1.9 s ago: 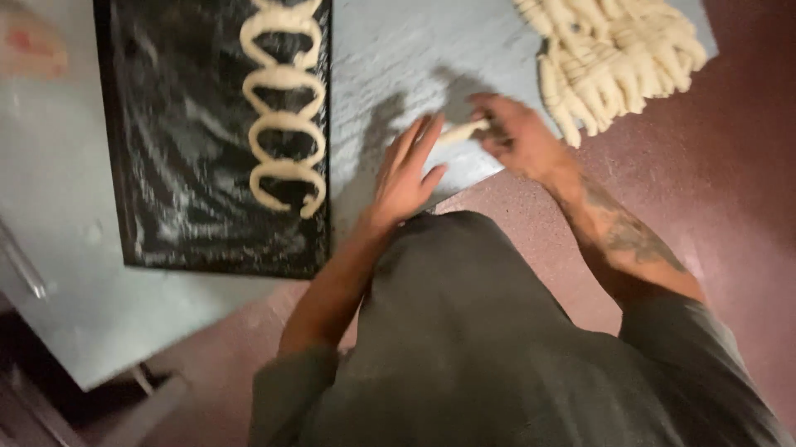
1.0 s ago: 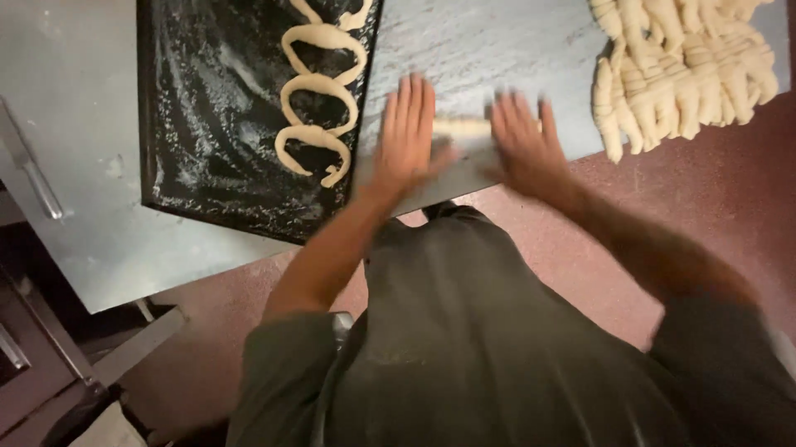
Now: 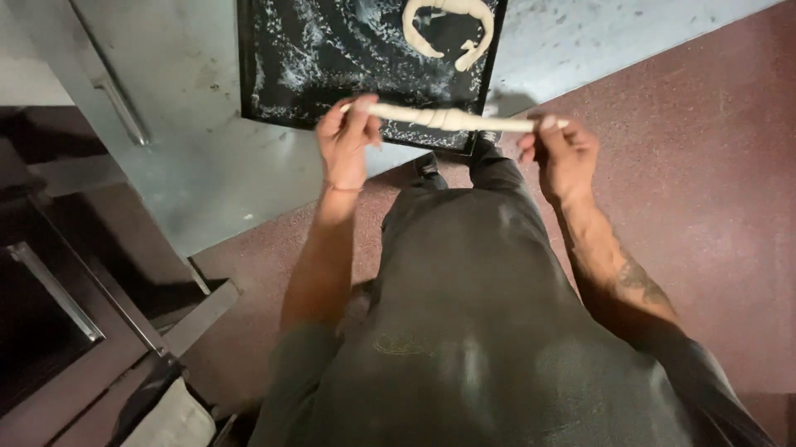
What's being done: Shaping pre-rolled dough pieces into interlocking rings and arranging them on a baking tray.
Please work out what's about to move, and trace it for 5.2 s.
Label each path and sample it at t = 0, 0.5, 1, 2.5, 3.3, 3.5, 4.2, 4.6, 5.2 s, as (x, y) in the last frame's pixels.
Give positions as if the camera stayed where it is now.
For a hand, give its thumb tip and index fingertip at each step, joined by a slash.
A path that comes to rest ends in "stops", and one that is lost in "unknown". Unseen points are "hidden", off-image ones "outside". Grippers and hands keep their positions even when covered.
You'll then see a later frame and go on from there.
rolled dough piece: (445, 119) (438, 61) (434, 64) (434, 83) stops
rolled dough piece: (448, 27) (448, 27) (448, 27) (447, 19) (444, 11) (440, 15) (437, 39) stops
left hand: (363, 101)/(371, 96) (405, 92)/(408, 87) (423, 129)/(419, 95) (439, 74)/(446, 52) (432, 16)/outside (431, 10)/outside outside outside outside
right hand: (552, 115)/(540, 116) (477, 113)/(471, 107) (440, 128)/(443, 106) (473, 58)/(455, 38) outside (450, 5)/outside outside outside outside

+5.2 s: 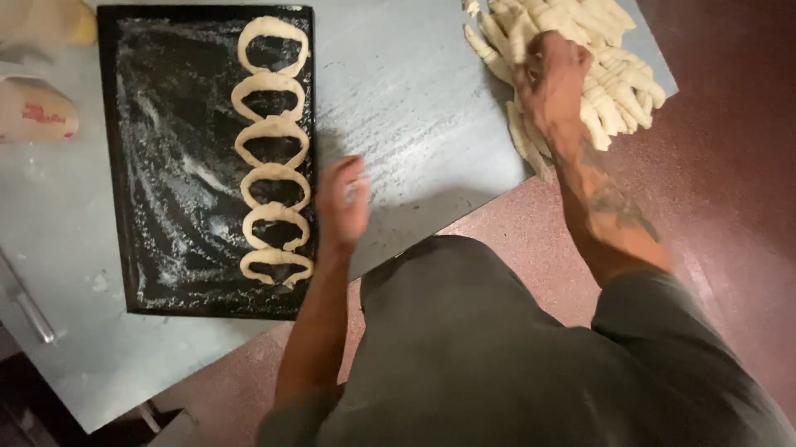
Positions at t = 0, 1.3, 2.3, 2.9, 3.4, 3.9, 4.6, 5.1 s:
rolled dough piece: (529, 60) (432, 186) (278, 294) (291, 280) (288, 279) (290, 286) (287, 288) (280, 290)
left hand: (363, 180)/(362, 161) (428, 218)/(405, 170) (200, 308)/(208, 300) (255, 304)/(253, 303) (246, 298)/(241, 296) (251, 322)/(255, 318) (252, 329)/(255, 323) (260, 326)/(258, 318)
right hand: (533, 80)/(526, 56) (457, 228)/(455, 170) (326, 310)/(321, 306) (297, 320)/(287, 310) (300, 304)/(291, 300) (292, 317)/(288, 314) (281, 309)/(278, 300) (243, 345)/(249, 320)

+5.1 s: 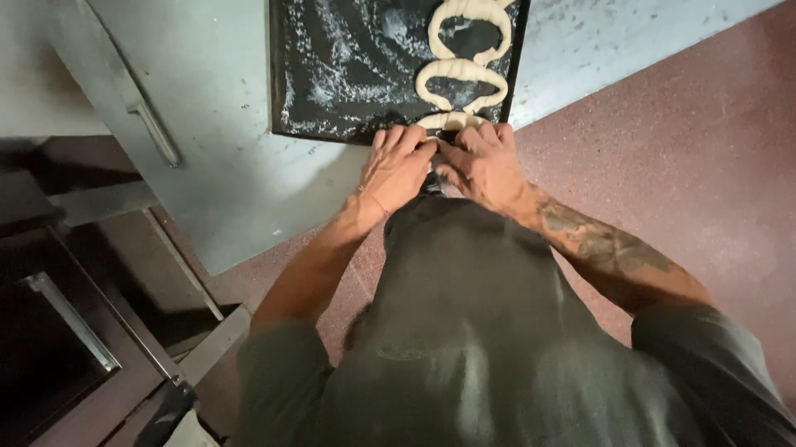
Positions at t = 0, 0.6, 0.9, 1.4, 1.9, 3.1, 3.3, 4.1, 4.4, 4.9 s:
left hand: (431, 162)/(432, 152) (432, 101)/(426, 79) (432, 73)/(431, 68) (450, 49)/(445, 69) (444, 65)/(445, 64) outside outside outside outside outside
right hand: (435, 169)/(438, 143) (473, 81)/(471, 60) (477, 62)/(476, 56) (516, 41)/(493, 35) (503, 42)/(494, 30) outside outside outside outside outside

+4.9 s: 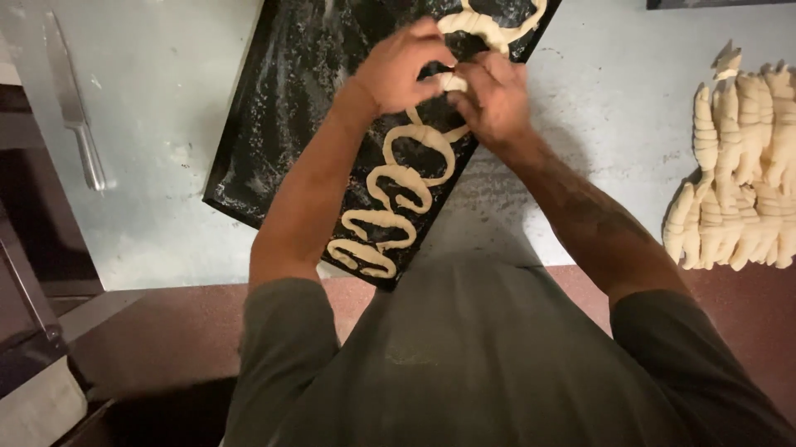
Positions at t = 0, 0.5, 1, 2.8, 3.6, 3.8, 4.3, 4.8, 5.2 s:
rolled dough piece: (419, 154) (419, 154) (419, 154) (413, 150) (417, 137) (420, 140) (426, 132) stops
left hand: (436, 71)/(442, 68) (423, 146)/(423, 134) (412, 110)/(415, 125) (399, 149)/(402, 138) (398, 187)/(403, 159) (393, 186)/(385, 184) (395, 149)/(394, 159) (381, 177)/(402, 147) (392, 179)/(399, 159)
right hand: (448, 97)/(457, 71) (452, 121)/(454, 124) (450, 121)/(447, 115) (417, 157)/(418, 138) (433, 153)/(431, 134) (419, 184)/(420, 181) (423, 165)/(423, 171) (434, 179)/(424, 162) (417, 171)/(413, 162)

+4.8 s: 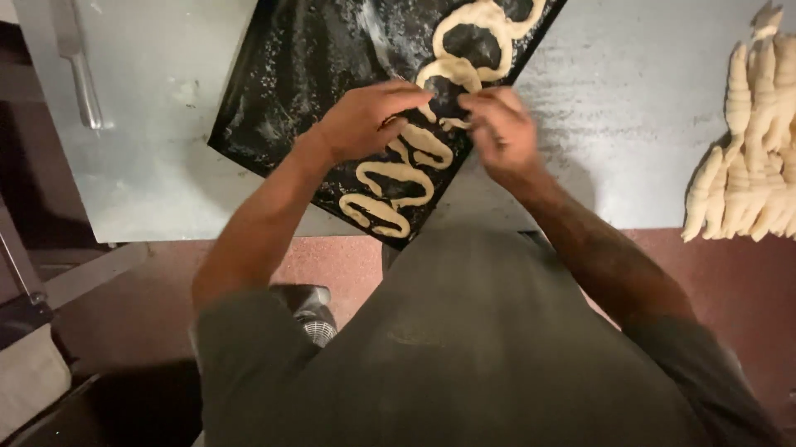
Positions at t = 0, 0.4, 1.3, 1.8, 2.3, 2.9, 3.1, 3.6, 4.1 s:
rolled dough piece: (422, 145) (430, 131) (428, 141) (423, 134) (420, 135) (429, 135) stops
left hand: (408, 127)/(433, 95) (422, 127)/(426, 110) (390, 158)/(400, 159) (403, 169)/(413, 160) (337, 180)/(380, 166) (395, 167)/(396, 152) (381, 179)/(383, 172) (356, 209)/(378, 192) (370, 207)/(371, 200)
right hand: (469, 125)/(459, 107) (445, 124)/(443, 112) (436, 191)/(417, 174) (423, 164)/(421, 163) (424, 186)/(412, 176) (409, 181)/(417, 168) (404, 206)/(404, 208) (410, 214)/(403, 198) (387, 207)/(388, 194)

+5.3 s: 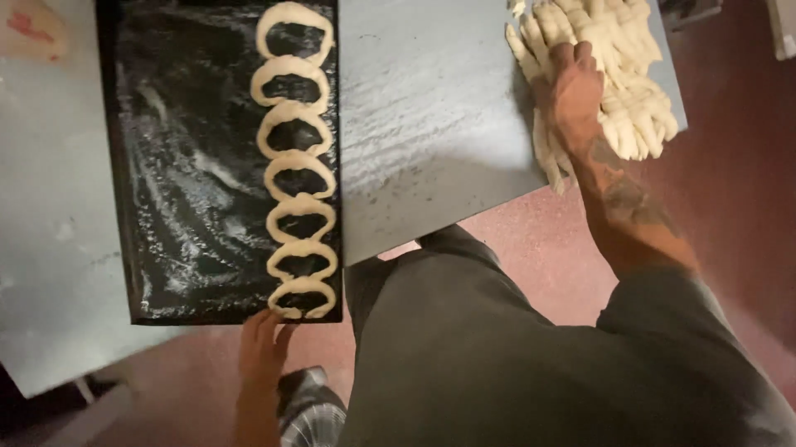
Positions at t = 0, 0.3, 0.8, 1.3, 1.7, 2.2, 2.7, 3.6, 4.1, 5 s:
rolled dough piece: (560, 47) (517, 82) (448, 145) (353, 98) (407, 114) (446, 112) (445, 159) (247, 56) (227, 24) (214, 22)
left hand: (293, 323)/(284, 310) (311, 310)/(293, 293) (417, 173)/(412, 160) (296, 117)/(296, 102) (361, 136)/(366, 133) (457, 114)/(422, 65) (406, 181)/(408, 153) (163, 63)/(175, 55) (221, 44)/(216, 38) (199, 78)/(198, 66)
right hand: (543, 77)/(557, 58) (525, 102)/(525, 79) (481, 144)/(483, 131) (412, 82)/(403, 64) (461, 109)/(456, 108) (459, 112)/(444, 72) (478, 157)/(476, 149) (315, 38)/(315, 41) (242, 43)/(241, 39) (272, 173)/(298, 184)

